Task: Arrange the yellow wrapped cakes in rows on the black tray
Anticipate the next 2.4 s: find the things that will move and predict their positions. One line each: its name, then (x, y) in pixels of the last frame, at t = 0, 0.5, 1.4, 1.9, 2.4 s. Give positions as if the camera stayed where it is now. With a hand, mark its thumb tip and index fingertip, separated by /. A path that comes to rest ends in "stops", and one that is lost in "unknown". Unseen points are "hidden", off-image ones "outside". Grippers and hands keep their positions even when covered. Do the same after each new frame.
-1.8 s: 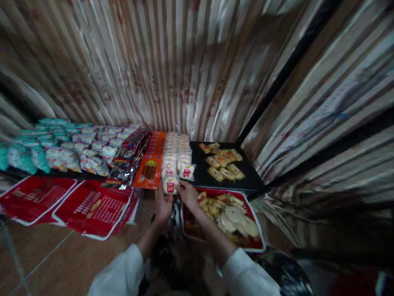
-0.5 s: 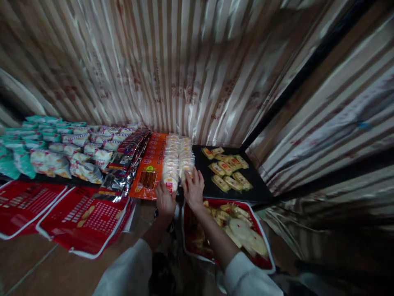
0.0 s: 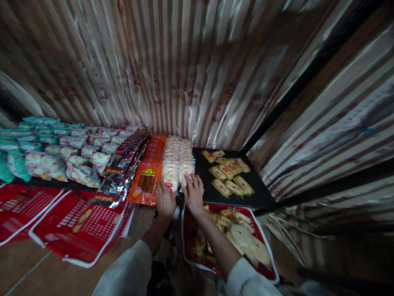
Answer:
left hand: (171, 190)/(163, 179) (173, 187)/(164, 176) (173, 194)/(175, 183) (173, 192)/(174, 181) (175, 199)/(178, 190)
right hand: (186, 186)/(185, 176) (185, 187)/(186, 175) (165, 164)/(166, 155) (164, 162)/(167, 156) (206, 192)/(204, 183)

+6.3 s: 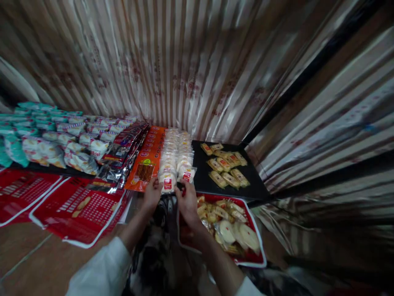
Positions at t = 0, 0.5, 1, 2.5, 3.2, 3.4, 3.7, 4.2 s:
white rice cracker packet with red label: (167, 183) (168, 176) (167, 174) (168, 174) (168, 171) stops
left hand: (164, 183)/(163, 179) (162, 176)/(160, 170) (168, 180)/(169, 172) (171, 182)/(169, 173) (170, 181)/(169, 171) stops
right hand: (177, 187)/(180, 181) (177, 187)/(172, 177) (172, 188)/(169, 180) (201, 171)/(200, 162) (182, 159)/(181, 150) (166, 150)/(167, 143) (164, 150)/(167, 145) (165, 139)/(168, 135)

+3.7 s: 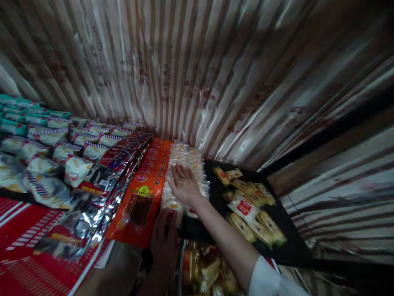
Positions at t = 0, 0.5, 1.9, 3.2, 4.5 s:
left hand: (173, 228)/(176, 213) (173, 223)/(176, 211) (181, 266)/(189, 255) outside (199, 266)/(199, 240)
right hand: (168, 177)/(171, 167) (170, 159)/(173, 153) outside/(261, 279) outside (213, 242)/(214, 239)

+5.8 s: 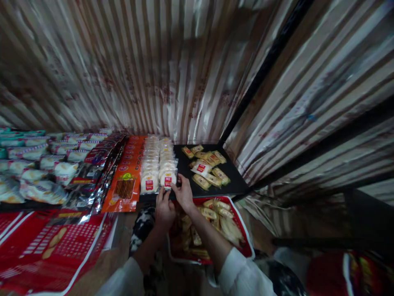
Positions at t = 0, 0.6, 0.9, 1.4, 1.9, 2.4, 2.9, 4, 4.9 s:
white rice cracker packet with red label: hidden hidden hidden (220, 245) (195, 224) (171, 195) (169, 185) (167, 182) (167, 180)
left hand: (168, 202)/(170, 191) (193, 230)/(199, 225) (200, 239)/(206, 235) (207, 238)/(206, 225) (192, 225)/(191, 222) (162, 204)/(159, 194) (164, 202)/(167, 192) (169, 202)/(170, 189) (174, 215)/(176, 203)
right hand: (172, 183)/(177, 175) (227, 234)/(226, 229) (232, 238)/(228, 238) (232, 231)/(230, 235) (204, 221)/(204, 213) (175, 193)/(177, 193) (172, 182)/(173, 183) (172, 179)/(174, 172) (216, 225)/(214, 216)

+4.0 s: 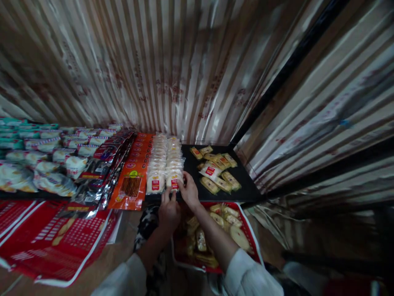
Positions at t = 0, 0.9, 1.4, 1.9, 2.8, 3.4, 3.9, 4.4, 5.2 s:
white rice cracker packet with red label: hidden hidden hidden (220, 251) (181, 220) (175, 194) (175, 190) (176, 186) (175, 183)
left hand: (175, 204)/(177, 191) (180, 218)/(182, 206) (190, 241)/(196, 228) (200, 256)/(199, 236) (174, 213)/(172, 201) (169, 202)/(169, 188) (175, 203)/(178, 192) (181, 205)/(179, 192) (182, 202)/(179, 189)
right hand: (179, 181)/(181, 173) (224, 233)/(222, 223) (239, 253)/(233, 242) (228, 248)/(221, 237) (187, 221)/(188, 217) (181, 192)/(181, 192) (182, 185)/(183, 182) (171, 162)/(170, 161) (173, 162)/(172, 157)

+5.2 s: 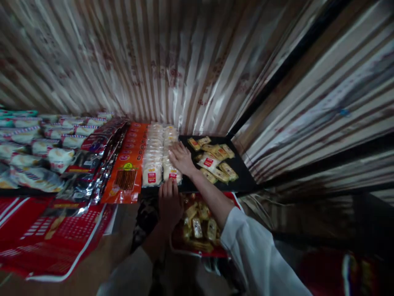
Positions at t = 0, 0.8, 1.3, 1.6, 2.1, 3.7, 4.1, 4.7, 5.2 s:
white rice cracker packet with red label: (209, 162) (209, 162) (209, 162) (209, 162) (209, 163) (156, 187) (153, 181) (156, 181) (156, 178)
left hand: (180, 194)/(177, 181) (187, 221)/(190, 210) (180, 234)/(184, 225) (182, 224)/(187, 217) (178, 221)/(183, 217) (154, 190)/(153, 186) (151, 187)/(142, 176) (155, 184)/(146, 172) (155, 183)/(146, 171)
right hand: (170, 154)/(169, 148) (218, 231)/(214, 222) (215, 229)/(213, 225) (221, 191)/(221, 182) (217, 164)/(215, 163) (160, 188)/(162, 184) (158, 181)/(161, 177) (168, 178)/(177, 166) (167, 177)/(176, 164)

